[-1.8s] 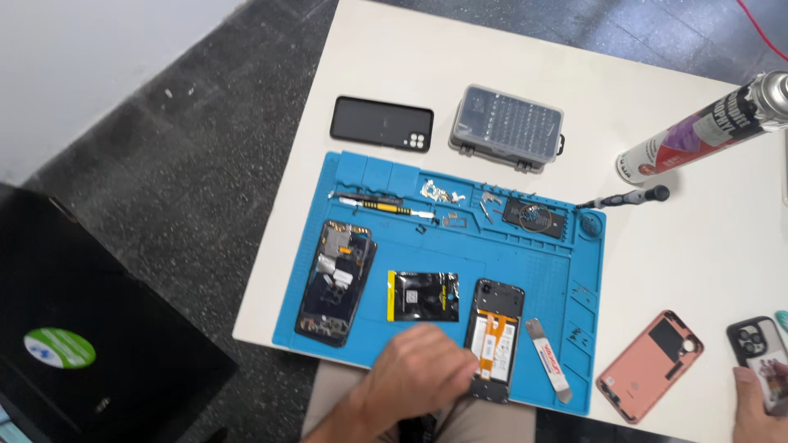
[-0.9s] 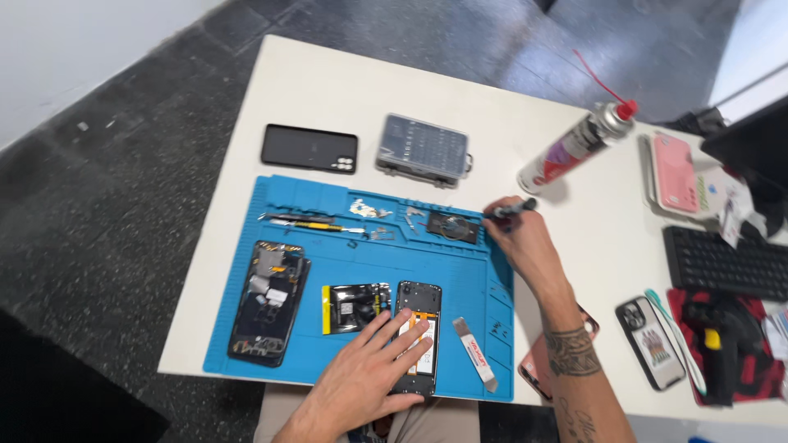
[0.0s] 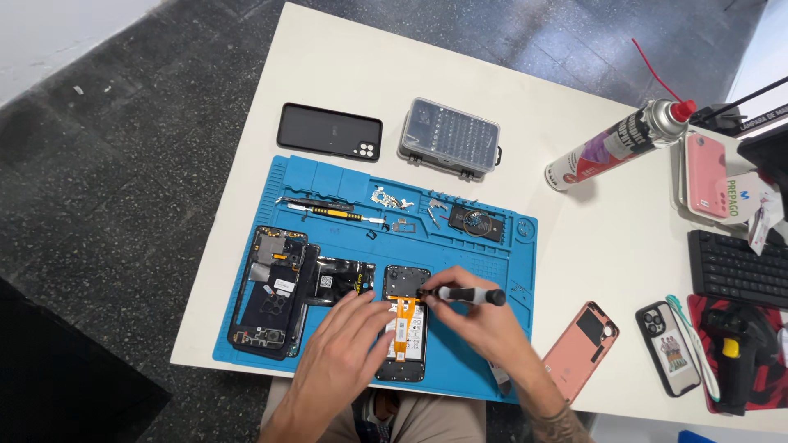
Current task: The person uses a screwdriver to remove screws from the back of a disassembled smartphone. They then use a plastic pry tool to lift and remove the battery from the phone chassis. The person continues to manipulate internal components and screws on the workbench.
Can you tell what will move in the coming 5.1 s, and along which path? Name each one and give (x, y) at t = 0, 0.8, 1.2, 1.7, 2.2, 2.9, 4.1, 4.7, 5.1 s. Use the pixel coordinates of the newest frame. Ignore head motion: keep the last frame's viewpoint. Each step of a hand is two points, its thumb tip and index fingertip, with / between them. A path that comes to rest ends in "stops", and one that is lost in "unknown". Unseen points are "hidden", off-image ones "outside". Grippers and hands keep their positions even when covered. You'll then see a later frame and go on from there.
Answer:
black and silver precision screwdriver: (463, 295) (441, 299) (455, 304) (448, 393) (440, 402) hidden (439, 365) (445, 350) (445, 351)
opened smartphone with white battery and orange cable: (404, 324) (390, 339) (390, 339) (390, 339) (390, 339) (390, 339) (418, 302) stops
left hand: (392, 334)/(393, 316) (418, 289)/(433, 275) (449, 308)/(459, 301) (435, 389)/(448, 382) (429, 394)/(443, 389) (418, 374)/(435, 378) (401, 362)/(423, 309) (434, 358)/(433, 355) (431, 360)/(428, 363)
right hand: (427, 301)/(424, 291) (416, 305)/(415, 299) (446, 315)/(459, 271) (462, 401)/(461, 375) (444, 400)/(451, 389) (414, 394)/(422, 381) (449, 374)/(436, 360) (443, 374)/(450, 359) (457, 367)/(440, 361)

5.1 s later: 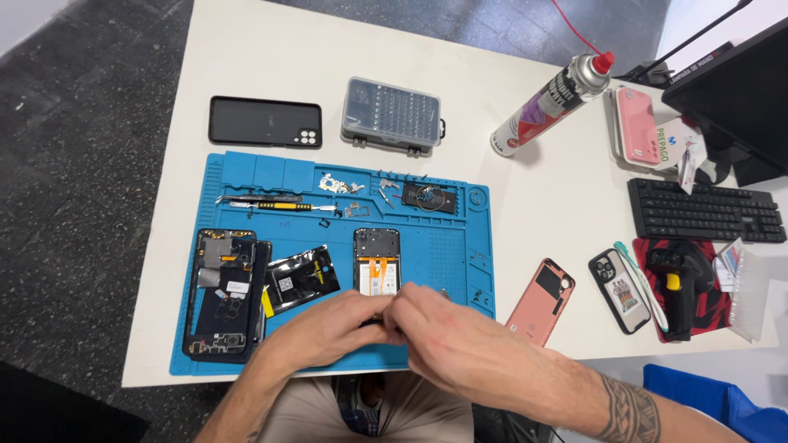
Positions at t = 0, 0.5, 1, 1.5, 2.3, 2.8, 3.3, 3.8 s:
black and silver precision screwdriver: (399, 323) (398, 324) (403, 325) (417, 327) (435, 328) (475, 374) (576, 369) (503, 307)
left hand: (394, 336)/(392, 340) (403, 334)/(386, 333) (384, 315)/(391, 311) (373, 329)/(383, 318) (382, 330)/(384, 318) (376, 317)/(371, 330) (403, 331)/(395, 330) (405, 331)/(398, 329)
right hand: (418, 338)/(400, 335) (397, 339)/(407, 330) (395, 345)/(417, 330) (428, 340)/(422, 333) (445, 339)/(441, 329) (497, 364)/(493, 366) (565, 345)/(552, 346) (476, 303)/(482, 289)

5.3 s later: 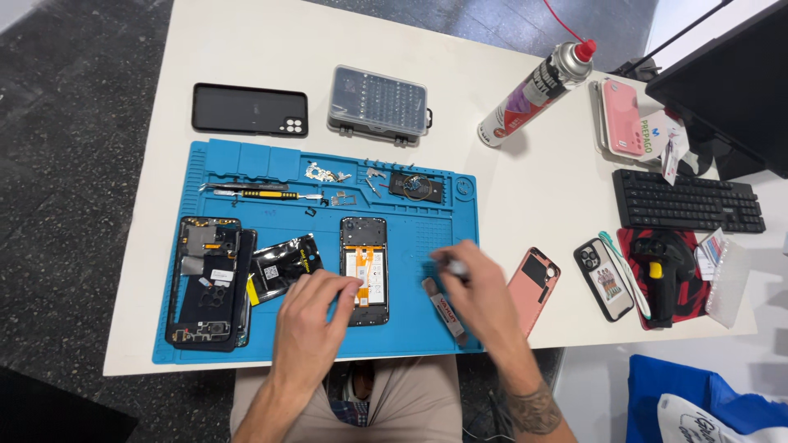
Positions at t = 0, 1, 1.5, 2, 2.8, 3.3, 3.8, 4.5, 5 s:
black and silver precision screwdriver: (451, 267) (437, 315) (424, 317) (396, 312) (408, 310) (405, 309) (412, 310) stops
left hand: (356, 289)/(358, 286) (337, 292)/(343, 292) (338, 292)/(344, 293) (369, 295)/(378, 296) (400, 318)/(398, 322) (407, 322)/(394, 316) (409, 320)/(390, 311) (361, 292)/(367, 291) (370, 306)/(375, 300)
right hand: (445, 269)/(435, 260) (447, 323)/(452, 324) (431, 320)/(446, 326) (400, 317)/(409, 319) (428, 325)/(404, 321) (423, 323)/(412, 319) (416, 322)/(410, 312) (406, 327)/(423, 307) (423, 318)/(428, 308)

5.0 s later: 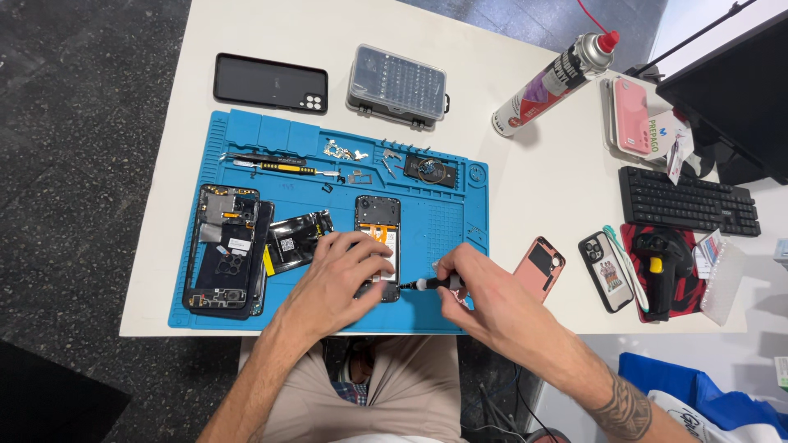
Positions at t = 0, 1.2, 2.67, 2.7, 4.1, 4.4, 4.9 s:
black and silver precision screwdriver: (432, 283) (430, 298) (418, 289) (418, 291) (454, 295) (453, 295) (436, 319)
left hand: (384, 282)/(388, 277) (386, 297)/(389, 272) (413, 305)/(409, 300) (413, 306)/(411, 301) (398, 310)/(395, 296) (382, 291)/(386, 300) (412, 267)/(403, 273)
right hand: (438, 293)/(443, 284) (437, 307)/(441, 304) (419, 307)/(429, 300) (422, 305)/(431, 300) (463, 305)/(467, 295) (462, 309)/(473, 306) (591, 277)/(614, 268)

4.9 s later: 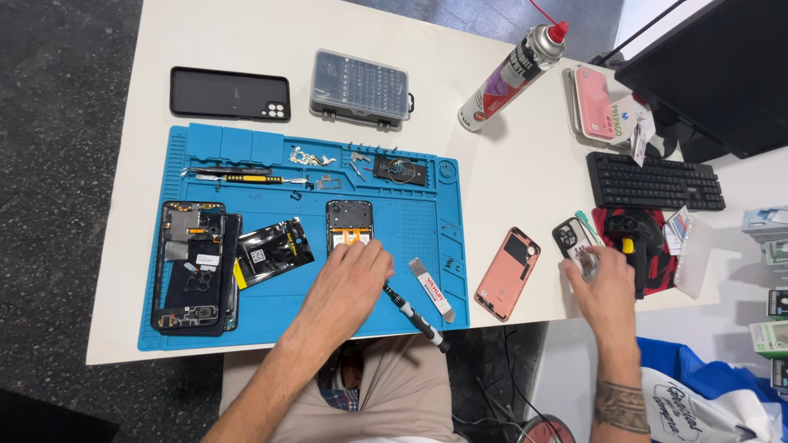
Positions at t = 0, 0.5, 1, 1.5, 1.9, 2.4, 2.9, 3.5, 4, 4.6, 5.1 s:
black and silver precision screwdriver: (415, 317) (415, 317) (415, 317) (415, 317) (415, 317) (415, 317) (414, 309) (402, 309) (395, 307) (394, 305) (387, 300)
smartphone in black-edged picture case: (576, 249) (611, 241) (599, 244) (606, 244) (603, 243) (576, 244) stops
left hand: (388, 266)/(380, 272) (396, 263)/(390, 264) (395, 262)/(389, 263) (394, 261)/(386, 264) (394, 262)/(385, 266) (392, 258)/(388, 259) (336, 254)/(344, 251) (334, 257)/(343, 253) (333, 256)/(340, 255) (352, 271)/(343, 260) (372, 308)/(373, 316)
right hand: (566, 261)/(589, 251) (626, 240)/(630, 238) (633, 245)/(614, 244) (622, 251)/(614, 249) (619, 249)/(609, 265) (568, 256)/(578, 241) (421, 323)/(431, 317) (407, 314)/(415, 317) (395, 312)/(408, 311) (395, 310)/(408, 308) (391, 316)/(382, 308)

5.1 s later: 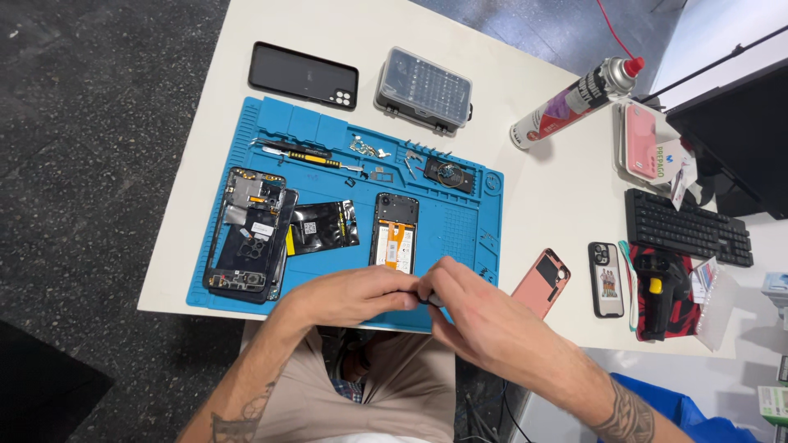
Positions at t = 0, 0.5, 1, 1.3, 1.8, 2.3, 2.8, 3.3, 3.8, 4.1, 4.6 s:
black and silver precision screwdriver: (433, 298) (427, 297) (424, 290) (428, 295) (432, 301) (453, 301) (531, 303) (439, 308) (412, 302) hidden hidden
left hand: (416, 304)/(412, 311) (415, 308)/(403, 301) (420, 307)/(413, 287) (424, 312)/(418, 291) (388, 301)/(397, 288) (404, 305)/(403, 292) (424, 264)/(450, 258) (370, 284)/(384, 271) (369, 284)/(384, 273) (400, 304)/(388, 316) (415, 311)/(391, 307)
right hand: (436, 314)/(428, 304) (418, 311)/(423, 298) (416, 308)/(426, 294) (426, 310)/(435, 306) (448, 318)/(440, 305) (460, 309)/(466, 304) (550, 297)/(545, 307) (443, 311)/(453, 316) (423, 319)/(420, 310) (420, 315)/(410, 311) (426, 311)/(418, 309)

